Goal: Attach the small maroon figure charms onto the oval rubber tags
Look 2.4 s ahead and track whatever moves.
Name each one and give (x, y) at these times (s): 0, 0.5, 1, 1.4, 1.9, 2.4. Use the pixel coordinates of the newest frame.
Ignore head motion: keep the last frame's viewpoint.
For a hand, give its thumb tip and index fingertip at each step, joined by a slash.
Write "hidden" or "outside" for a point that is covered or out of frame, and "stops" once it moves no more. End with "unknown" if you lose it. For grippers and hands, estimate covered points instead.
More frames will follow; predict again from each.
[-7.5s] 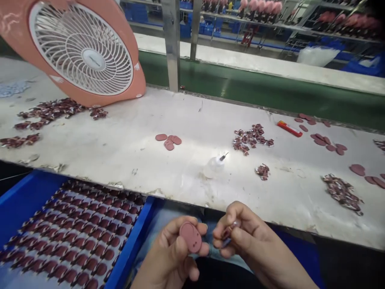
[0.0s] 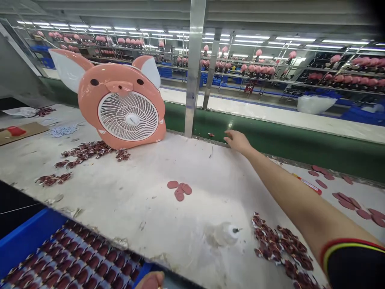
small maroon figure charm: (211, 135) (248, 161) (269, 227) stops
right hand: (223, 136)/(225, 133) (248, 155)/(249, 159) outside unknown

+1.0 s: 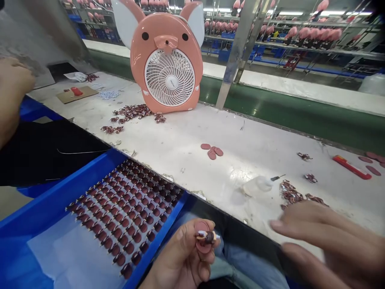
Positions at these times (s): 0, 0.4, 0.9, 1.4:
maroon oval rubber tag: (203, 238) (202, 255) (204, 250) (202, 249)
small maroon figure charm: (208, 238) (211, 262) stops
left hand: (193, 227)/(209, 227) (197, 245)/(210, 249) (200, 246)/(210, 242) (197, 245)/(208, 245)
right hand: (291, 243)/(278, 223) (221, 283)/(203, 258) (220, 274)/(206, 258) (215, 270)/(202, 259)

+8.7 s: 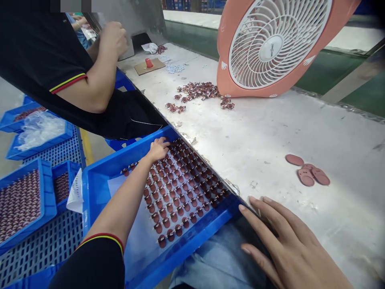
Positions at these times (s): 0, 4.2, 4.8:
left hand: (171, 149)/(170, 143) (180, 169)/(172, 150) (300, 155)/(303, 155)

